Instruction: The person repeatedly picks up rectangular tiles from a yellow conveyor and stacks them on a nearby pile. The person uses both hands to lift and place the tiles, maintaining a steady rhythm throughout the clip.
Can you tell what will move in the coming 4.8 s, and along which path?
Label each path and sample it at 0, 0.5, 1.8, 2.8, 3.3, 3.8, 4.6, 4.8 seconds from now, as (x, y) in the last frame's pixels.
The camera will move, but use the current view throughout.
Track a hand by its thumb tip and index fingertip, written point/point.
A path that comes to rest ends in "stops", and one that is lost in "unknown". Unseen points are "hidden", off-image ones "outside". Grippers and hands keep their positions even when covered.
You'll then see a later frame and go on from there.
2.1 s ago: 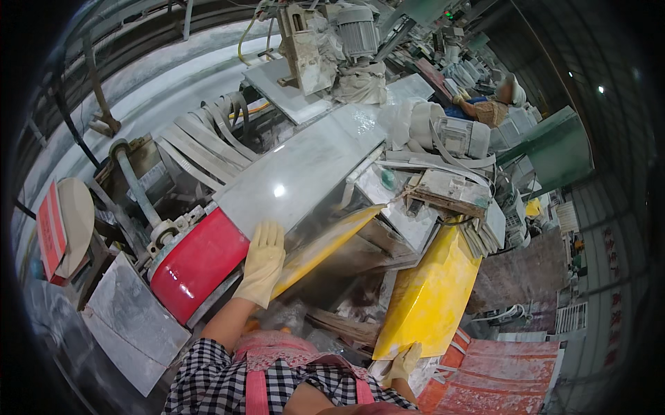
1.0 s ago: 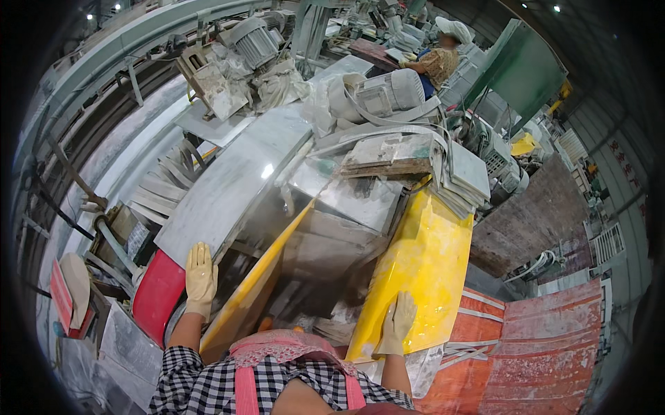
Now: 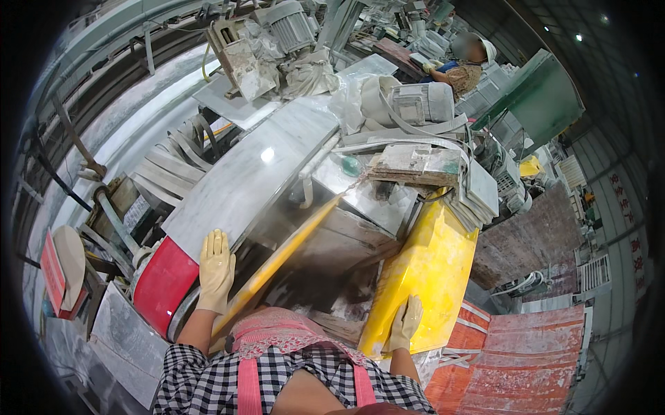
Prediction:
right hand: (403, 306)/(411, 296) (403, 306)/(411, 296) (407, 309)/(417, 299) (407, 309)/(417, 301) (402, 304)/(412, 296) (401, 304)/(411, 295) (342, 100)/(354, 76) (328, 87)/(344, 70)

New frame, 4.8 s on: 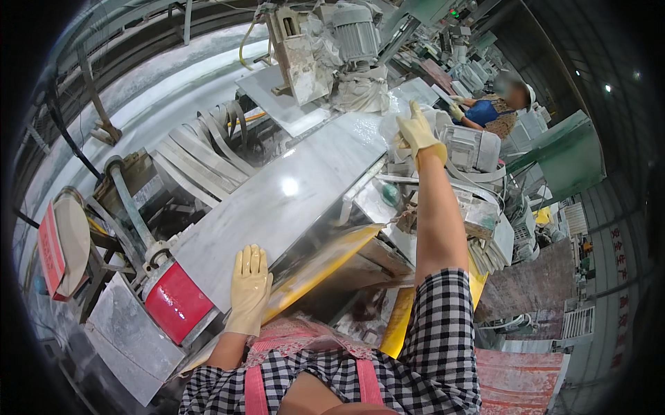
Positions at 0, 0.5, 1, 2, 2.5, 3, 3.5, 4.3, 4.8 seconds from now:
left hand: (271, 275)/(261, 251) (269, 274)/(259, 249) (265, 270)/(257, 245) (249, 259)/(244, 239) stops
right hand: (396, 117)/(411, 102) (386, 175)/(388, 165) (453, 148)/(461, 145) (386, 318)/(387, 323) stops

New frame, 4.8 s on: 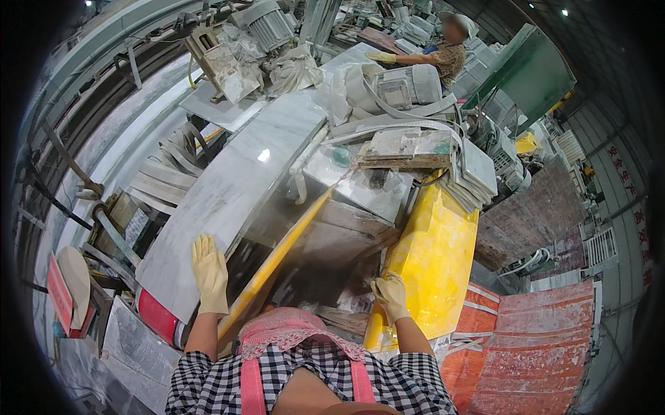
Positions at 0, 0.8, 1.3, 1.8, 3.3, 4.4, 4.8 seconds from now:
square grey marble tile: (176, 275) (176, 275) (176, 275) (176, 275) (169, 286) (168, 302) (181, 314)
right hand: (372, 283)/(378, 287) (372, 282)/(378, 287) (372, 282)/(378, 287) (373, 282)/(379, 285) (415, 186)/(412, 166) (359, 301)/(365, 303) (355, 297)/(360, 300)

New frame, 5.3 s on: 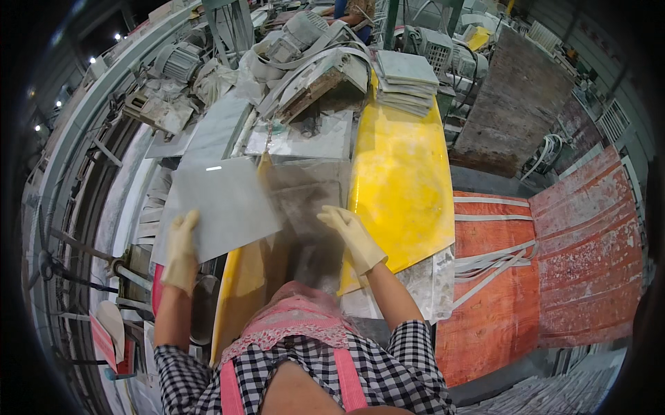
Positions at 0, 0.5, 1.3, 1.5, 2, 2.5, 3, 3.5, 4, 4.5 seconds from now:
square grey marble tile: (223, 207) (364, 207) (426, 104) (420, 121) (423, 87) (411, 65) (407, 70) (407, 71) (408, 67) (406, 66)
left hand: (196, 211)/(199, 210) (340, 197)/(346, 198) (322, 172)/(334, 175) (351, 132)/(370, 133) (406, 87)/(411, 89) (401, 59)/(398, 66) (396, 77)/(392, 66) (399, 87)/(391, 71) (403, 80)/(399, 64) (294, 196)/(300, 186)
right hand: (332, 216)/(325, 211) (402, 235)/(397, 229) (456, 122)/(455, 122) (454, 135)/(451, 136) (407, 215)/(423, 201) unknown

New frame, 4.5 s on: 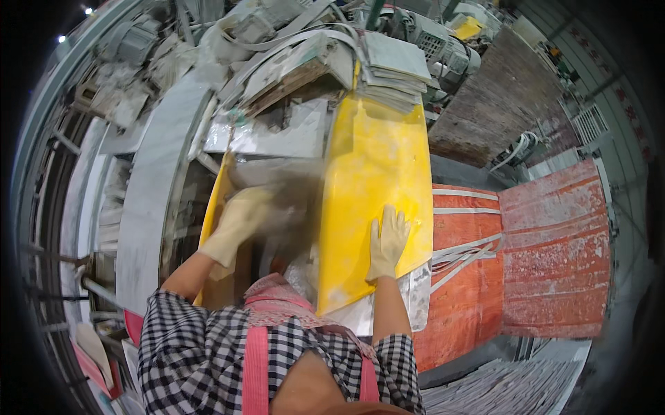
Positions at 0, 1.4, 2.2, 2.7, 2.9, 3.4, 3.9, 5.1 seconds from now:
left hand: (263, 209)/(269, 196) (151, 277)/(138, 267) (146, 278)/(135, 269) (150, 281)/(138, 273) stops
right hand: (376, 223)/(389, 208) (330, 226)/(338, 205) (323, 225)/(332, 206) (326, 225)/(335, 205) stops

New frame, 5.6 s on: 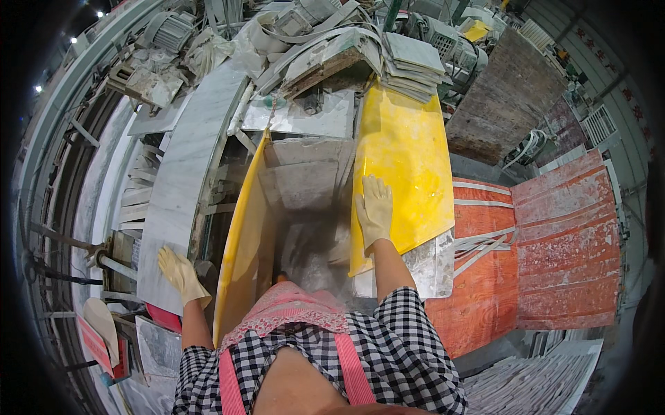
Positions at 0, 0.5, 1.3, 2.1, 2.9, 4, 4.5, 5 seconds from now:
square grey marble tile: (163, 278) (163, 278) (163, 278) (163, 278) (163, 278) (151, 292) (140, 293) (166, 242)
left hand: (176, 255)/(163, 246) (177, 255)/(164, 246) (183, 255)/(168, 246) (190, 257)/(176, 248) (167, 256)/(156, 251) (132, 300)/(140, 293) (128, 304)/(131, 295) (155, 253)/(160, 245)

